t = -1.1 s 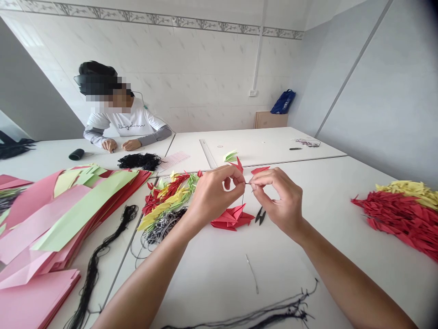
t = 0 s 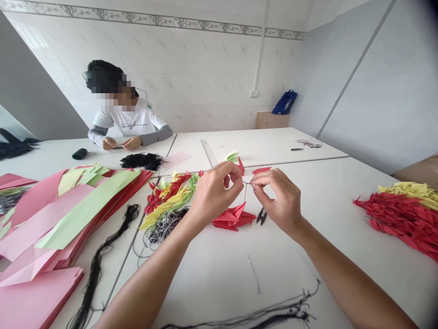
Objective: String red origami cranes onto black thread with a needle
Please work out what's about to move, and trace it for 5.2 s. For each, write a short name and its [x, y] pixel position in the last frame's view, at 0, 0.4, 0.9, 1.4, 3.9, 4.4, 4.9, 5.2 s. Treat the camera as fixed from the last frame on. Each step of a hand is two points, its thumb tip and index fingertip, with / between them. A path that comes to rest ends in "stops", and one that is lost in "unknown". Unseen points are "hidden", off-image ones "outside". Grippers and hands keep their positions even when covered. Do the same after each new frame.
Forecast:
single black thread: [247, 185] [248, 184] [250, 180] [284, 179] hidden hidden hidden hidden
small bunch of red origami cranes: [233, 218] [233, 218] [233, 218] [232, 220] [211, 194] [211, 194] [211, 194] [216, 195]
left hand: [236, 181]/[239, 185] [240, 181]/[240, 189] [246, 175]/[242, 192] [262, 178]/[255, 191] [330, 268]/[345, 250] [359, 254]/[357, 242] [314, 228]/[319, 213] [240, 200]/[240, 179]
right hand: [259, 184]/[254, 191] [259, 183]/[254, 189] [259, 178]/[258, 183] [323, 153]/[325, 156] unknown

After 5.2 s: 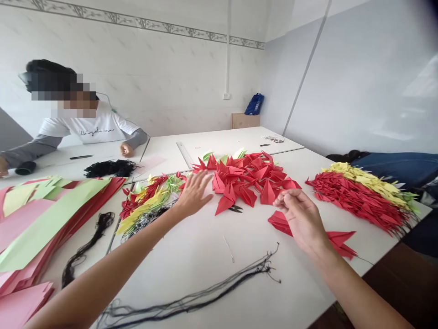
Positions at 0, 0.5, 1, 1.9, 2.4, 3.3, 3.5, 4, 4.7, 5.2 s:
large heap of red origami cranes: [246, 178] [246, 178] [246, 178] [246, 178] [246, 178] [251, 177] [248, 177] [244, 179] [243, 178] [235, 180]
small bunch of red origami cranes: [192, 193] [200, 193] [207, 192] hidden hidden hidden hidden hidden hidden hidden
row of flat folded red cranes: [322, 238] [322, 238] [322, 238] [322, 238] [322, 238] [322, 238] [322, 238] [290, 225] [306, 222] [306, 222]
left hand: [214, 193]/[213, 175] [208, 195]/[208, 181] [199, 182]/[201, 178] [196, 188]/[200, 181] [191, 187]/[193, 180] [254, 225]/[266, 212] [255, 218]/[262, 205] [266, 226]/[272, 217] [241, 202]/[251, 194] [214, 239]/[220, 228]
right hand: [285, 196]/[285, 197] [245, 185]/[245, 186] [245, 173]/[244, 175] [239, 211]/[239, 210] [228, 205]/[223, 200] [280, 188]/[285, 184] [259, 183]/[262, 177] [290, 226]/[289, 213] [315, 204]/[312, 195] [213, 209]/[210, 212]

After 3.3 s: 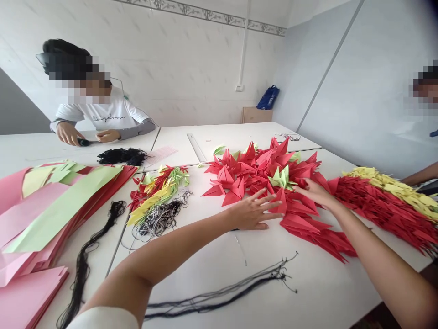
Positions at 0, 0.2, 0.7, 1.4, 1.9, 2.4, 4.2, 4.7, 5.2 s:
tangled clump of black thread: [159, 218] [159, 218] [159, 218] [159, 218] [159, 218] [159, 218] hidden hidden [150, 231]
row of flat folded red cranes: [316, 234] [316, 234] [309, 231] [333, 231] stops
left hand: [268, 226]/[281, 214] [269, 220]/[276, 206] [280, 228]/[288, 220] [256, 202]/[267, 194] [226, 238]/[232, 227] [198, 218]/[199, 218] unknown
right hand: [297, 189]/[302, 186] [273, 182]/[277, 176] [308, 232]/[305, 217] [341, 212]/[337, 202] [225, 207]/[221, 208] [231, 196]/[226, 196] [194, 190]/[198, 190] [212, 176]/[214, 183] [246, 149]/[247, 156]

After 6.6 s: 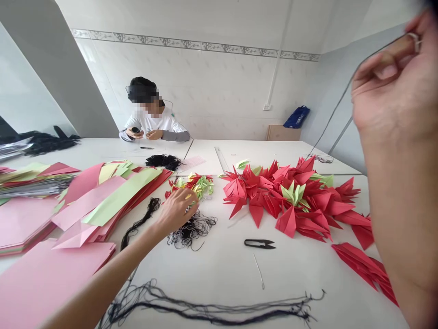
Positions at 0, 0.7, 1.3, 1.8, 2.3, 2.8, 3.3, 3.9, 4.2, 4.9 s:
single black thread: [245, 162] [241, 148] [217, 185] [237, 211] [236, 221] [234, 228] [239, 227] stops
left hand: [199, 201]/[199, 203] [174, 130]/[181, 147] [205, 137]/[207, 132] [245, 175]/[255, 168] [244, 194]/[239, 201] [238, 206]/[235, 211] stops

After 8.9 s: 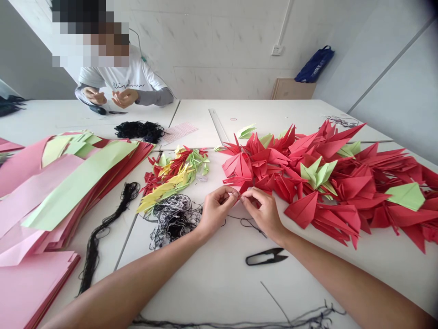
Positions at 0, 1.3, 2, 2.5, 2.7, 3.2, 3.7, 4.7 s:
single black thread: [245, 222] [245, 226] [225, 228] stops
left hand: [238, 194]/[237, 198] [238, 196]/[239, 200] [172, 235]/[179, 210] outside [51, 315]/[40, 289] [92, 295]/[92, 266] [126, 258]/[139, 250] [221, 150]/[232, 136]
right hand: [242, 197]/[243, 204] [239, 200]/[241, 207] [243, 210]/[244, 214] stops

